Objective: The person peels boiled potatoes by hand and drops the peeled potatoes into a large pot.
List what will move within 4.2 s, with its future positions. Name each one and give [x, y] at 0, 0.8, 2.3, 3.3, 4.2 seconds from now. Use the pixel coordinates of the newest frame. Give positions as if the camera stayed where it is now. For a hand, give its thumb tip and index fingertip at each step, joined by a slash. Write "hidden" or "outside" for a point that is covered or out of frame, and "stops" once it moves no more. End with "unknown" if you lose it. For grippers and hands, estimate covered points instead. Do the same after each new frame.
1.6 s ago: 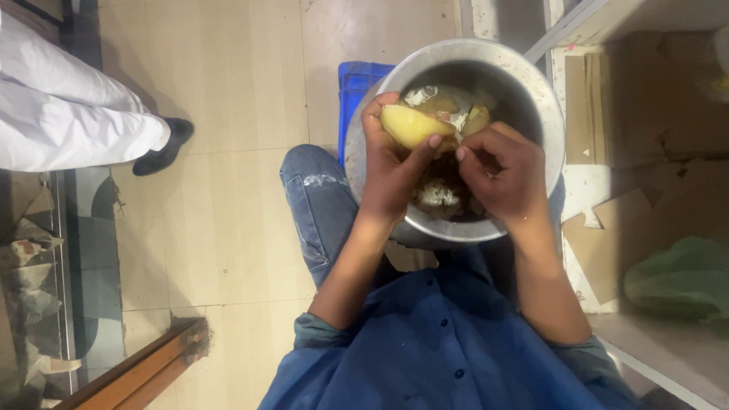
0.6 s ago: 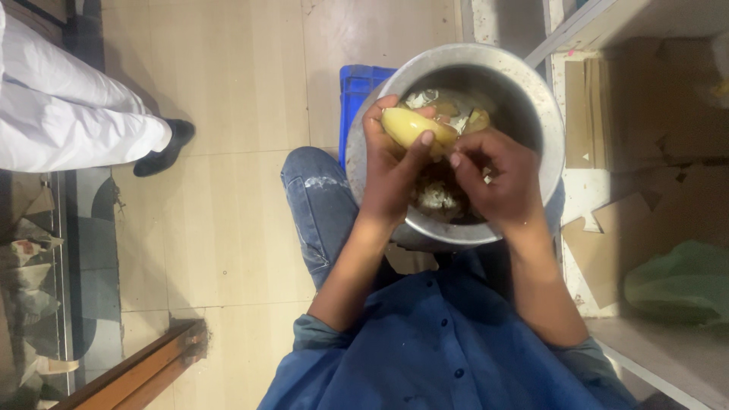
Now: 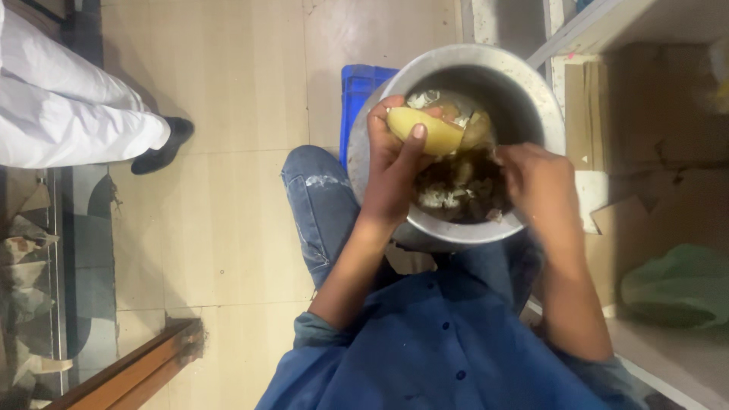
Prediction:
peeled yellow potato: [426, 130] [434, 138] [433, 136] [454, 153] hidden
left hand: [418, 129]/[403, 100] [445, 145]/[423, 108] [417, 128]/[412, 109] [437, 135]/[436, 107] [423, 122]/[432, 98]
right hand: [503, 162]/[497, 153] [473, 145]/[473, 140] [499, 164]/[483, 146] [460, 179]/[462, 120] unknown

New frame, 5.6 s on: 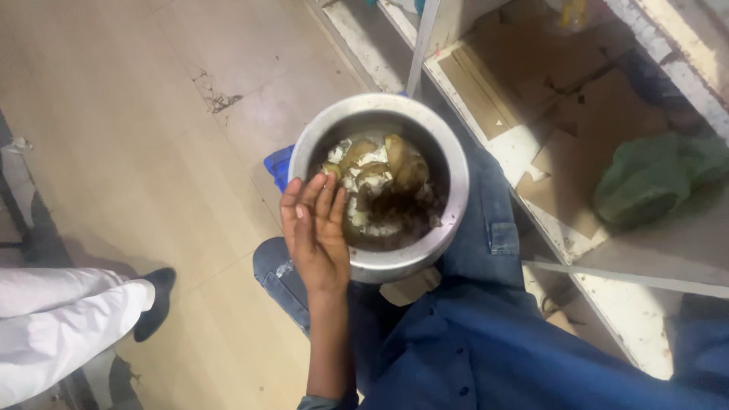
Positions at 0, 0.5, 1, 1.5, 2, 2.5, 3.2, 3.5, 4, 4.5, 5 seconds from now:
long pale potato wedge: hidden hidden hidden [362, 191] [349, 194] [344, 198] [338, 197] [339, 196] [341, 197] [342, 199] [349, 199]
left hand: [299, 208]/[297, 182] [301, 208]/[299, 182] [350, 190]/[381, 163] [338, 181]/[369, 152] [330, 192]/[363, 149] [323, 196]/[362, 148] [319, 189]/[352, 144] [316, 188]/[351, 144] [322, 190]/[353, 151] [320, 194]/[354, 147] [313, 189]/[358, 146]

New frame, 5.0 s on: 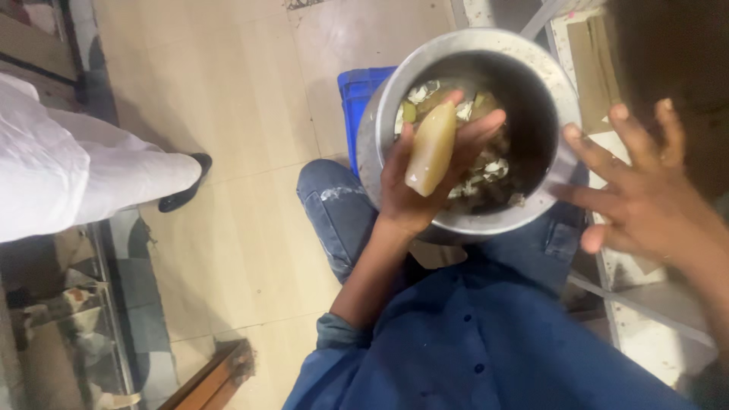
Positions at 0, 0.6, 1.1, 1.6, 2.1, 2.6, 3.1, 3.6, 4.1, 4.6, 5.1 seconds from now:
long pale potato wedge: [432, 148] [446, 146] [447, 148] [448, 150] [435, 147] [440, 147] [454, 151] [451, 151] [453, 153] [454, 153] [461, 157]
left hand: [401, 122]/[462, 92] [387, 121]/[467, 94] [393, 124]/[468, 95] [398, 122]/[471, 93] [378, 123]/[453, 88] [390, 123]/[456, 89] [405, 117]/[484, 97] [400, 122]/[476, 95] [404, 123]/[478, 95] [407, 124]/[476, 96] [405, 126]/[488, 104]
right hand: [571, 242]/[544, 194] [496, 264]/[446, 182] [571, 215]/[555, 157] [469, 211]/[450, 122] [562, 220]/[474, 199] [564, 207]/[561, 164] [476, 224]/[447, 160] [523, 235]/[466, 180] [511, 218]/[490, 183] [599, 178]/[598, 156] [469, 220]/[446, 151]

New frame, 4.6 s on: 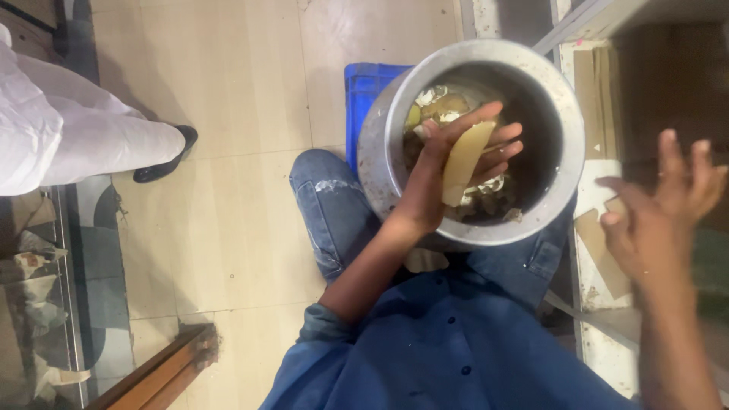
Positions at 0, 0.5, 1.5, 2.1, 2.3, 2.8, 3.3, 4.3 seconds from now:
long pale potato wedge: [466, 161] [472, 166] [472, 161] [452, 169] [453, 169] [446, 164] [487, 165] hidden
left hand: [425, 125]/[495, 107] [422, 127]/[506, 116] [490, 171]/[489, 105] [469, 157]/[490, 101] [455, 146]/[483, 102] [417, 130]/[476, 93] [433, 133]/[484, 94] [412, 132]/[420, 96]
right hand: [602, 205]/[602, 184] [470, 230]/[456, 158] [569, 208]/[549, 146] [578, 236]/[551, 164] [491, 227]/[486, 155] [550, 227]/[549, 173] [485, 205]/[514, 147] unknown

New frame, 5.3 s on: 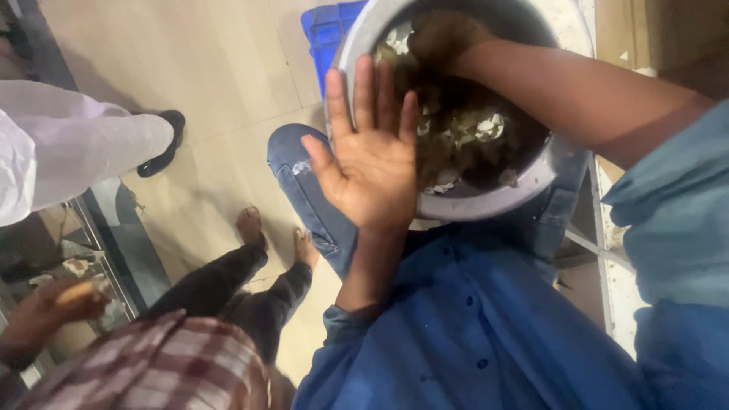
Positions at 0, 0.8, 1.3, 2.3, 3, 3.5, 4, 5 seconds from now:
long pale potato wedge: hidden hidden [442, 101] [442, 101] hidden hidden [490, 88] [472, 92]
left hand: [298, 137]/[331, 70] [318, 150]/[347, 86] [325, 147]/[354, 84] [324, 141]/[351, 77] [319, 135]/[353, 69] [332, 137]/[359, 71] [476, 127]/[468, 80] [466, 127]/[443, 93]
right hand: [419, 54]/[421, 48] [474, 82]/[439, 37] outside [658, 166]/[624, 114] [419, 60]/[414, 49] [420, 76]/[395, 49] [501, 99]/[499, 45] [531, 132]/[509, 108]

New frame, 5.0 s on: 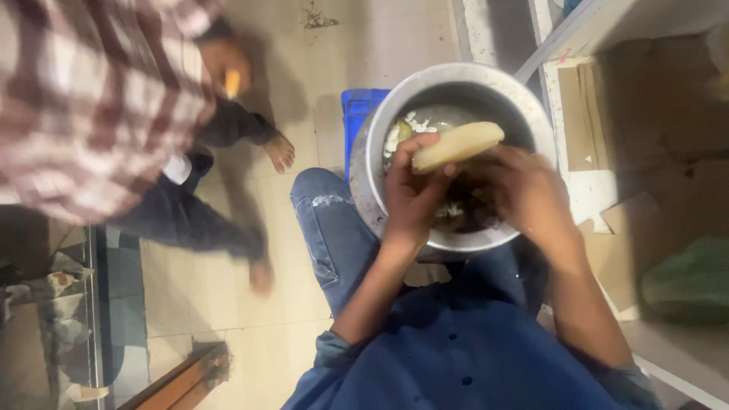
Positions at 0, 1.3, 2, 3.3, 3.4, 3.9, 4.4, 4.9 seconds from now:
long pale potato wedge: [458, 146] [498, 171] [502, 173] [483, 169] [483, 169] [478, 170] [473, 182] [462, 177]
left hand: [451, 168]/[437, 142] [476, 189]/[476, 156] [466, 183]/[469, 173] [475, 189]/[469, 150] [474, 189]/[469, 151] [472, 190]/[467, 153] [483, 201]/[480, 164] [470, 192]/[469, 156]
right hand: [501, 186]/[485, 164] [495, 191]/[507, 146] [506, 183]/[511, 162] [535, 157]/[529, 148] [537, 156]/[530, 148] [521, 165]/[524, 152] [508, 170]/[519, 160] [496, 168]/[504, 160]

